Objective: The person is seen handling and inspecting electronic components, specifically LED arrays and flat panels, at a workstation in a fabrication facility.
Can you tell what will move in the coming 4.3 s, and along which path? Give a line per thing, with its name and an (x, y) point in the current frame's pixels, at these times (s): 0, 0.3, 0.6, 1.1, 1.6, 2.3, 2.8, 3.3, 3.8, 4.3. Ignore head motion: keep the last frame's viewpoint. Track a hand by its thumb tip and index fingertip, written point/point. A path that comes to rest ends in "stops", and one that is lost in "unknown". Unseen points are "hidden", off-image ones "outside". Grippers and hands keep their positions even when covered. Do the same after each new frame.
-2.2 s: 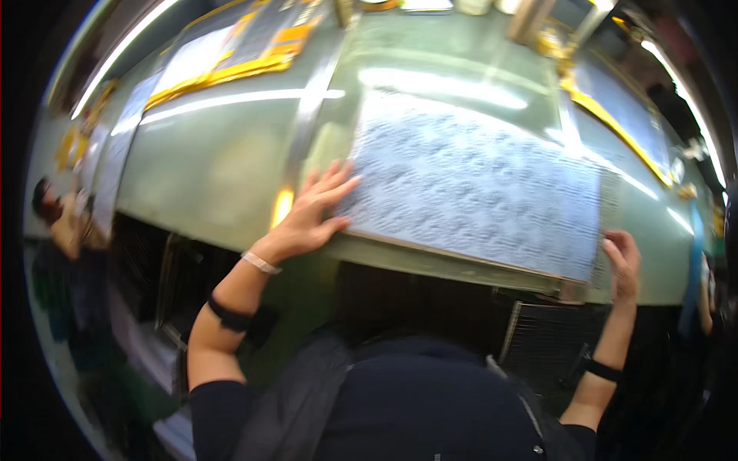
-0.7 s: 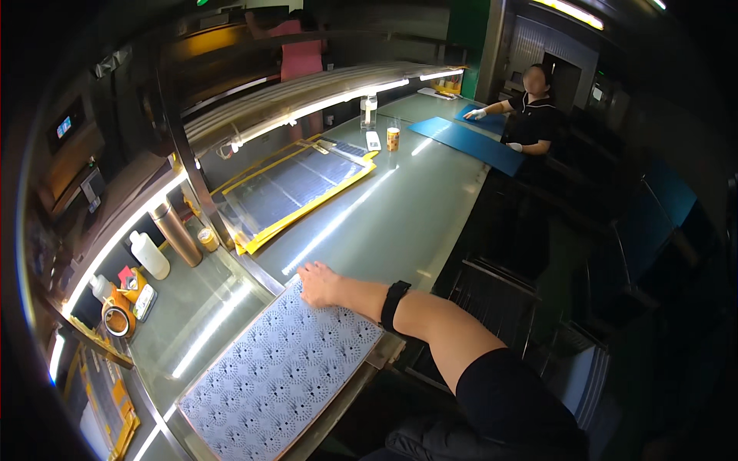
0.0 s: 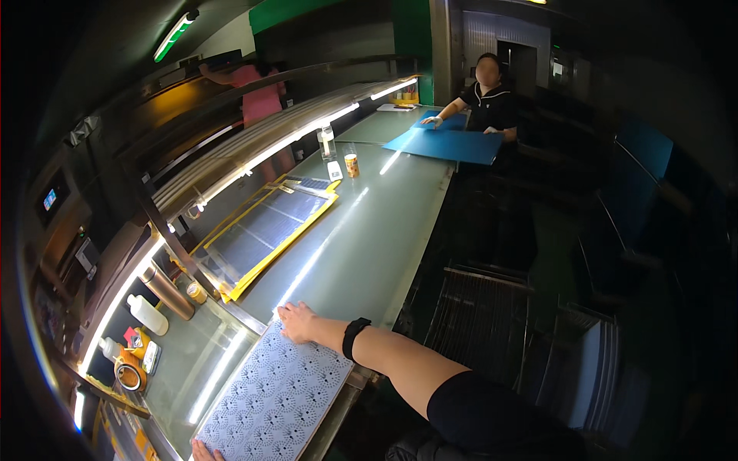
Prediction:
left hand: (236, 457)/(226, 444) (227, 449)/(218, 438) (220, 455)/(211, 448) (202, 441)/(198, 441) (208, 442)/(204, 438) (218, 443)/(194, 435) outside outside outside outside
right hand: (285, 334)/(284, 316) (285, 335)/(283, 314) (296, 333)/(288, 304) (355, 361)/(325, 326) (362, 363)/(325, 329) (299, 331)/(293, 301) (337, 364)/(325, 329) (343, 370)/(329, 340) (333, 359)/(324, 331) unknown

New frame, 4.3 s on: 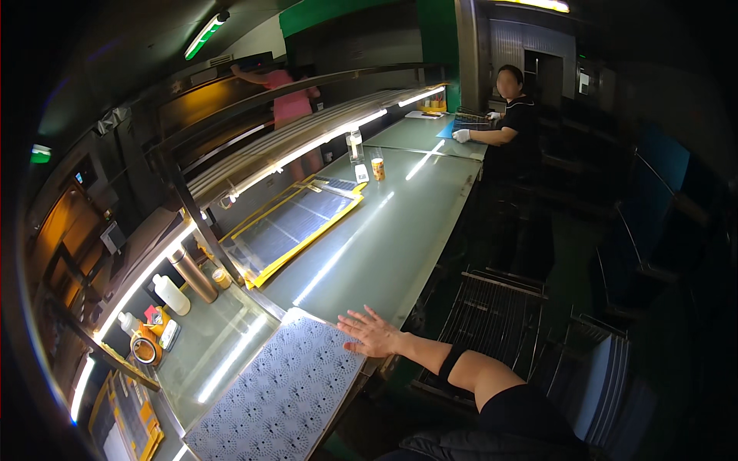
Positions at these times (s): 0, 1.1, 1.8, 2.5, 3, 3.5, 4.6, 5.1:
light blue copper-edged panel: hidden hidden hidden outside (245, 422) (246, 404) (286, 386) (570, 266)
clear film with black circle pattern: hidden hidden hidden outside (245, 422) (246, 404) (218, 416) (214, 435)

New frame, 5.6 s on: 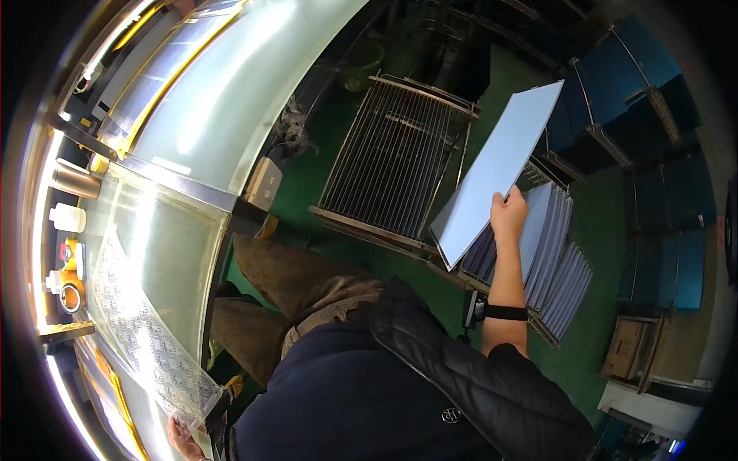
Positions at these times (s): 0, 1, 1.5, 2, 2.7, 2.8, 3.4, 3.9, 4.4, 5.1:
light blue copper-edged panel: (498, 168) (466, 161) (456, 143) hidden hidden hidden hidden hidden hidden hidden
clear film with black circle pattern: (144, 334) (147, 327) (159, 341) (154, 330) (119, 285) (115, 284) (150, 335) (149, 327) (148, 423) (152, 359)
light blue copper-edged panel: (534, 230) (534, 230) hidden hidden (534, 226) (533, 222) (513, 143) (454, 19) (267, 64) (249, 77)
left hand: (184, 434)/(180, 422) (173, 406)/(174, 396) (173, 411)/(177, 409) (187, 404)/(185, 407) (88, 270)/(91, 276) (87, 277)/(91, 284) (180, 416)/(183, 416) (188, 412)/(190, 411) outside (230, 423)/(217, 429)
right hand: (502, 193)/(504, 187) (476, 169)/(474, 163) (459, 154)/(462, 144) (465, 183)/(470, 178) (523, 250)/(529, 249) (520, 248)/(525, 248) unknown

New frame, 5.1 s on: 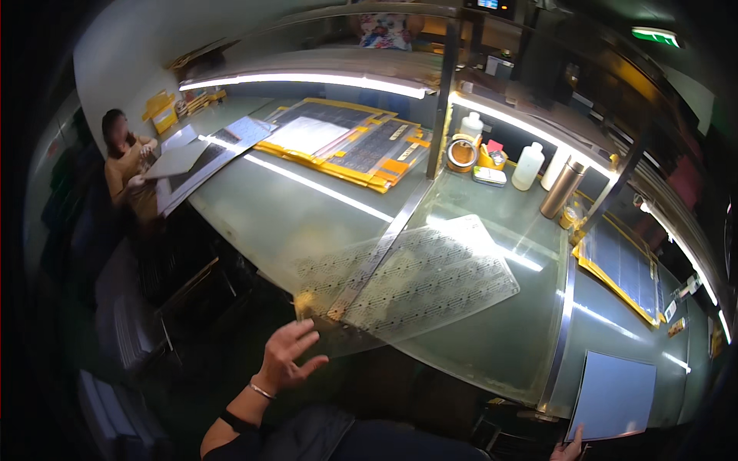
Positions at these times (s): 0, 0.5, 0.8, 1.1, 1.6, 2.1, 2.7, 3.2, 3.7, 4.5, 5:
clear film with black circle pattern: (404, 284) (406, 281) (413, 282) (413, 280) (410, 284) (413, 281) (399, 284) (387, 258) (313, 212) (361, 217) (370, 232)
light blue copper-edged panel: (615, 398) (613, 395) (614, 402) (615, 401) (617, 399) (619, 379) (622, 377) (625, 376) (548, 336) (524, 337) (534, 332)
left hand: (316, 350)/(312, 334) (315, 334)/(322, 335) (319, 328)/(322, 329) (321, 326)/(324, 329) (324, 332)/(327, 334) (323, 330)/(327, 333) (327, 325)/(331, 323) (275, 299)/(281, 288) (222, 297)/(224, 281) (243, 283)/(251, 272) (251, 291)/(254, 276)
right hand: (581, 430)/(577, 430) (581, 428)/(578, 429) (585, 437)/(578, 438) (579, 434)/(577, 435) (575, 437)/(574, 436) (572, 441)/(567, 437) (591, 443)/(587, 444) (596, 396)/(591, 390) (489, 344)/(466, 344) (601, 401)/(608, 398) (593, 397)/(594, 405)

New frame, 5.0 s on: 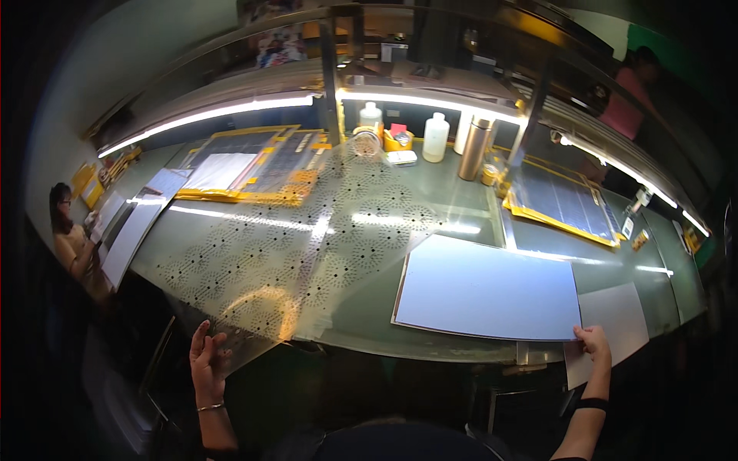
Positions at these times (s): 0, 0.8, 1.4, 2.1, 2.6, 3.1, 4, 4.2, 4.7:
clear film with black circle pattern: (294, 248) (319, 240) (433, 290) (430, 293) (433, 293) (433, 290) (430, 292) (432, 292) (430, 305)
light blue copper-edged panel: (490, 290) (439, 289) (432, 297) stops
left hand: (206, 337)/(205, 322) (222, 316)/(224, 303) (338, 291)/(333, 264) (328, 325)/(343, 295) (329, 328)/(344, 296) (328, 327)/(344, 295) (329, 328)/(341, 294) (327, 325)/(344, 290) (318, 337)/(334, 299)
right hand: (575, 329)/(580, 336) (547, 322)/(546, 320) (541, 312)/(540, 304) unknown

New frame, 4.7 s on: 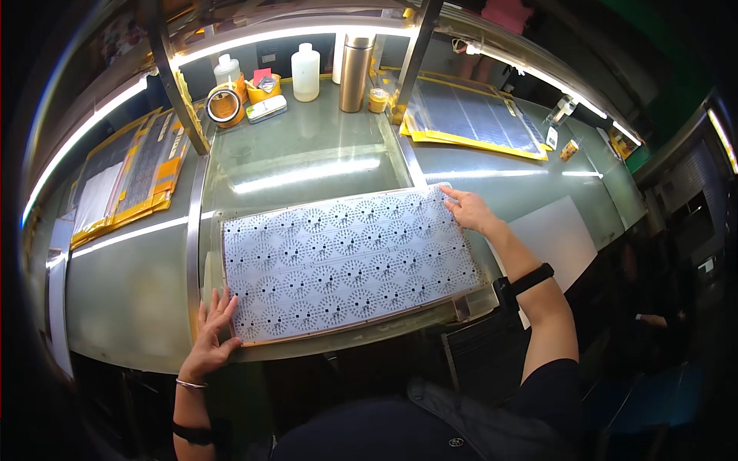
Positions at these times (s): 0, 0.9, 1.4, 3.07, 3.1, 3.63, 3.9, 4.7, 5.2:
clear film with black circle pattern: (344, 265) (343, 257) (343, 254) (344, 254) (344, 254) (344, 254) (344, 254) (183, 167) hidden
light blue copper-edged panel: (346, 266) (346, 266) (346, 266) (346, 266) (346, 266) (346, 266) (346, 266) (180, 168) hidden
left hand: (240, 345)/(237, 298) (240, 341)/(236, 312) (245, 251)/(232, 228) (248, 247)/(230, 222) (250, 247)/(231, 222) (235, 265)/(211, 241) (274, 365)/(240, 332) (117, 363)/(108, 338) unknown
right hand: (447, 204)/(442, 187) (440, 210)/(441, 187) (438, 213)/(438, 186) (421, 284)/(413, 241) (411, 280)/(405, 238) (450, 233)/(462, 201) (460, 276)/(473, 249) (527, 262)/(534, 251) (520, 280)/(532, 267)

